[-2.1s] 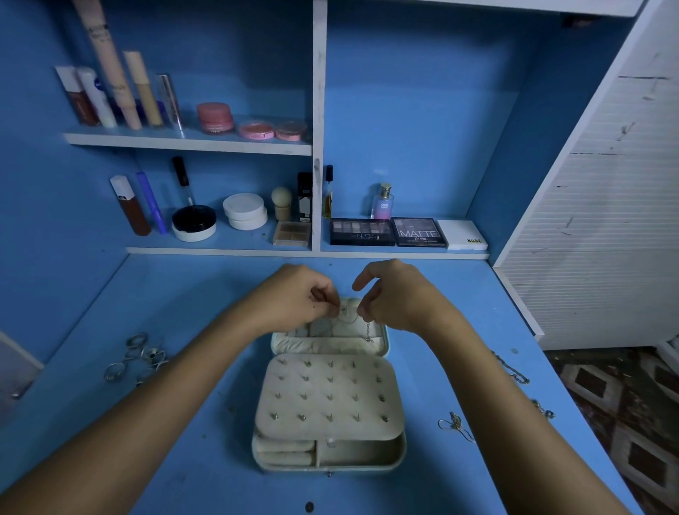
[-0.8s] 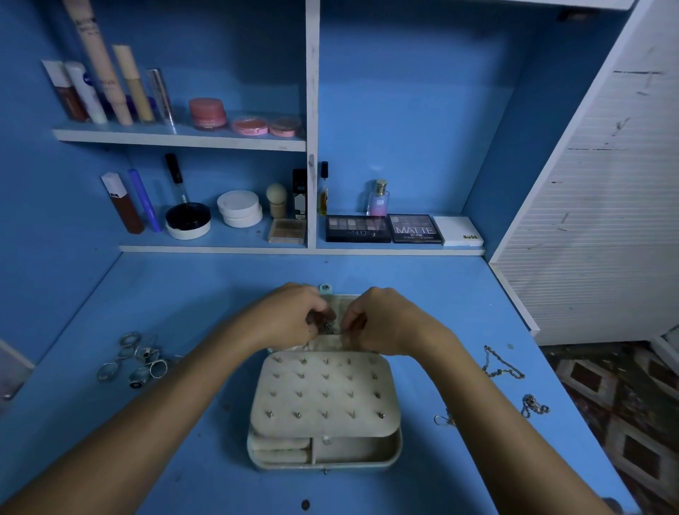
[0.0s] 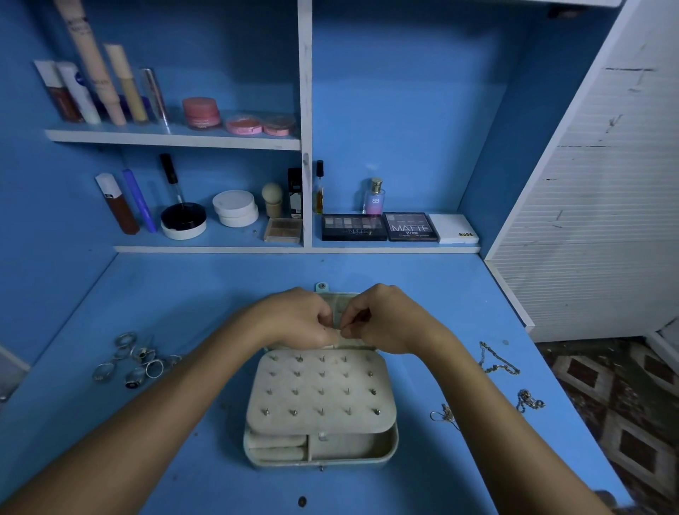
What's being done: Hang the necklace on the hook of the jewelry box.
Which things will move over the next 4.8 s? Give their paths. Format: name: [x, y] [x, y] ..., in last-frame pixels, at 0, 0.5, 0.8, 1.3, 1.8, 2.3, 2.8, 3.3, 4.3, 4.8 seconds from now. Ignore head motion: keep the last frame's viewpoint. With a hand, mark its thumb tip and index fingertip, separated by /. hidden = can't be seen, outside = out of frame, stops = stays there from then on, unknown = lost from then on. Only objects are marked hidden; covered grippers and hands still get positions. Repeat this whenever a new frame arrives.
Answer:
thin silver chain necklace: [335, 327] [330, 323] [327, 321] [322, 318] stops
silver necklace with pendant: hidden hidden [482, 403] [482, 403] [482, 403] [482, 404] [497, 365] [464, 346] [355, 297] [342, 301]
left hand: [335, 334]/[323, 340] [321, 331]/[326, 334] [356, 324]/[356, 329] [445, 355]/[443, 357] [487, 385]/[489, 383] [482, 384]/[485, 389] [492, 349]/[491, 352] [464, 325]/[468, 330] [375, 255]/[375, 268] [364, 256]/[361, 266]
right hand: [347, 330]/[341, 330] [357, 329]/[348, 326] [390, 316]/[387, 314] [484, 368]/[485, 371] [502, 401]/[504, 397] [511, 395]/[512, 403] [509, 364]/[519, 367] [480, 329]/[493, 321] [384, 267]/[399, 260] [367, 264]/[369, 254]

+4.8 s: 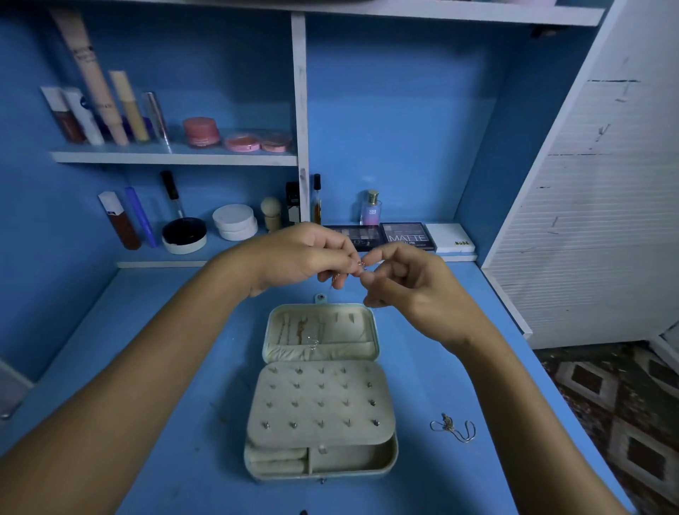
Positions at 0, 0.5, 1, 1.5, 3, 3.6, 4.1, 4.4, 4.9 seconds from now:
silver necklace with pendant: [339, 313] [351, 326] [357, 327] [372, 328] [338, 335] [329, 347] stops
left hand: [359, 268]/[357, 278] [344, 277]/[348, 288] [356, 289]/[362, 295] [346, 297]/[354, 295] [336, 304]/[342, 301] [327, 307]/[334, 312] [325, 309]/[333, 310] [323, 311]/[324, 318] [330, 320]/[333, 314]
right hand: [363, 276]/[365, 267] [360, 273]/[363, 280] [365, 258]/[363, 256] [364, 272]/[363, 273] [361, 301]/[354, 300] [354, 307]/[342, 310] [351, 304]/[345, 306] [352, 305]/[345, 306] [349, 303]/[344, 287]

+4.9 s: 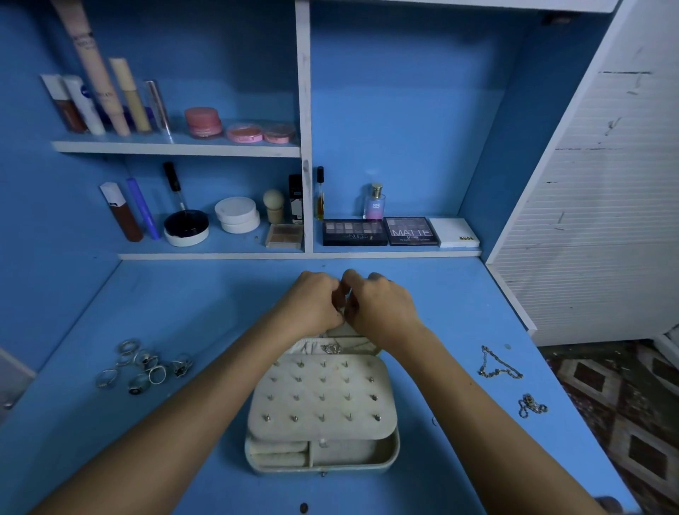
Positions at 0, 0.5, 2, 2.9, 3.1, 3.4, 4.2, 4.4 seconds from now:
silver necklace with pendant: [333, 341] [333, 341] [350, 330] [340, 323] [341, 325] [341, 324] [354, 329] [354, 329]
left hand: [332, 314]/[336, 308] [338, 316]/[338, 300] [348, 330]/[351, 325] [309, 298]/[327, 292] [321, 302]/[333, 299] [327, 304]/[339, 302] [339, 333]/[352, 341] [344, 337]/[349, 347]
right hand: [352, 297]/[346, 281] [347, 306]/[352, 291] [397, 325]/[387, 333] [351, 300]/[342, 308] [355, 307]/[343, 314] [365, 316]/[355, 319] [370, 334]/[364, 339] [368, 333]/[363, 338]

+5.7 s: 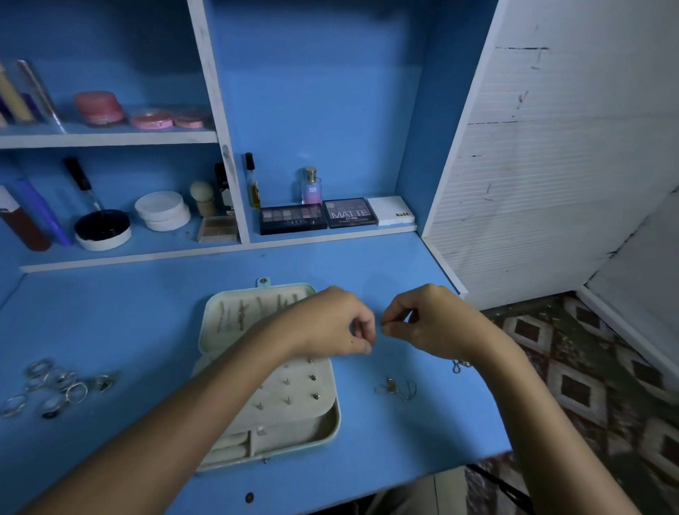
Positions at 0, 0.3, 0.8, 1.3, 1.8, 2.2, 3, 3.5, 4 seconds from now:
thin gold necklace: [395, 389] [395, 389] [395, 392] [394, 379] [381, 343] [369, 324] [297, 301] [283, 304] [292, 304]
left hand: [370, 348]/[372, 347] [390, 378]/[394, 369] [391, 384]/[390, 381] [380, 375]/[382, 378] [360, 339]/[375, 348] [359, 313]/[368, 327] [306, 285]/[315, 297] [285, 287]/[295, 286] [277, 289]/[290, 284]
right hand: [384, 325]/[384, 329] [406, 370]/[403, 367] [410, 393]/[411, 385] [412, 354]/[412, 359] [418, 321]/[397, 324] [399, 315]/[381, 321] [314, 300]/[339, 285] [310, 275]/[305, 273] [311, 275]/[308, 286]

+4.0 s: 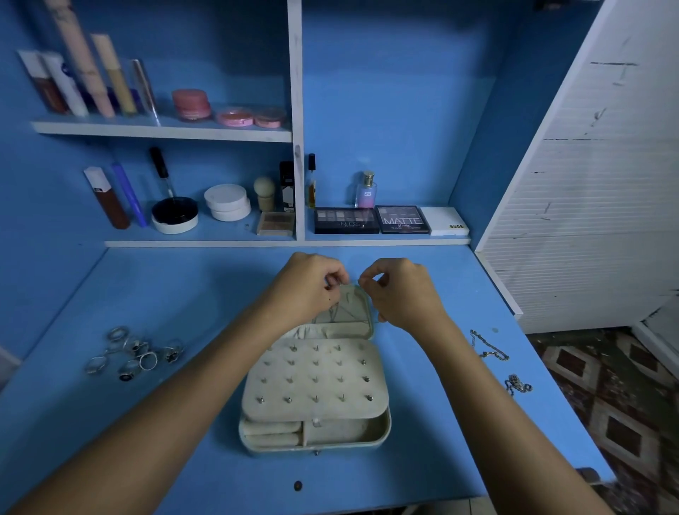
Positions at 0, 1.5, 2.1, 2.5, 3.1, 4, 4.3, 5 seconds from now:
thin gold necklace: [346, 304] [355, 298] [353, 303] [363, 307] [364, 308] [353, 313] [357, 317] hidden
left hand: [332, 288]/[345, 284] [346, 302]/[351, 293] [344, 310]/[350, 296] [365, 315]/[364, 301] [349, 308]/[357, 312] [341, 312]/[345, 321] [345, 313]/[349, 324] [347, 316]/[358, 311]
right hand: [365, 278]/[363, 288] [356, 291]/[369, 287] [360, 294]/[357, 286] [393, 292]/[372, 291] [382, 302]/[369, 307] [374, 321]/[358, 330] [369, 320]/[361, 328] [362, 322]/[353, 326]

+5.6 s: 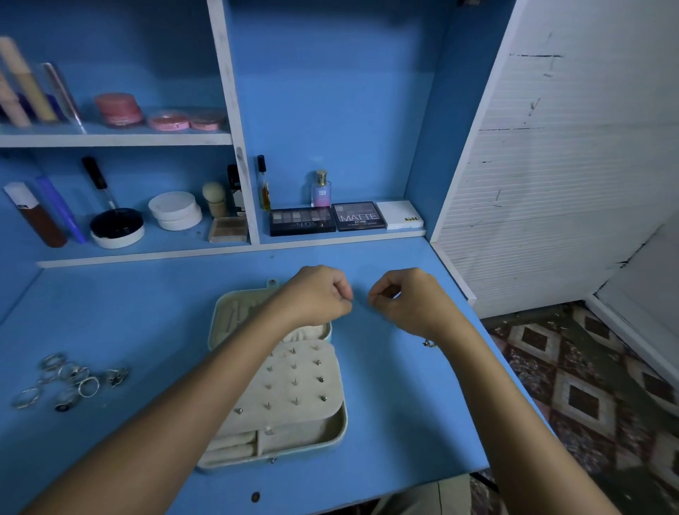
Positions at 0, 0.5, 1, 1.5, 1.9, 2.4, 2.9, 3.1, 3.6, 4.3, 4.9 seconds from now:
thick metal link chain: [429, 343] [429, 343] [443, 338] [438, 326] [433, 330] [368, 315] [316, 318] [302, 316] [306, 311] [302, 311] [304, 319]
left hand: [347, 302]/[350, 299] [425, 328]/[414, 327] [415, 332]/[407, 326] [409, 318]/[403, 330] [414, 302]/[408, 307] [364, 280]/[362, 285] [315, 272]/[318, 279] [304, 279]/[309, 282] [291, 294]/[305, 297] [292, 293]/[297, 298] [291, 304]/[298, 304]
right hand: [373, 295]/[370, 300] [435, 318]/[436, 319] [447, 323]/[437, 324] [418, 332]/[415, 326] [418, 304]/[416, 307] [378, 278]/[379, 282] [333, 265]/[332, 270] [323, 274]/[323, 279] [314, 292]/[324, 295] [320, 289]/[322, 292] [316, 290]/[314, 291]

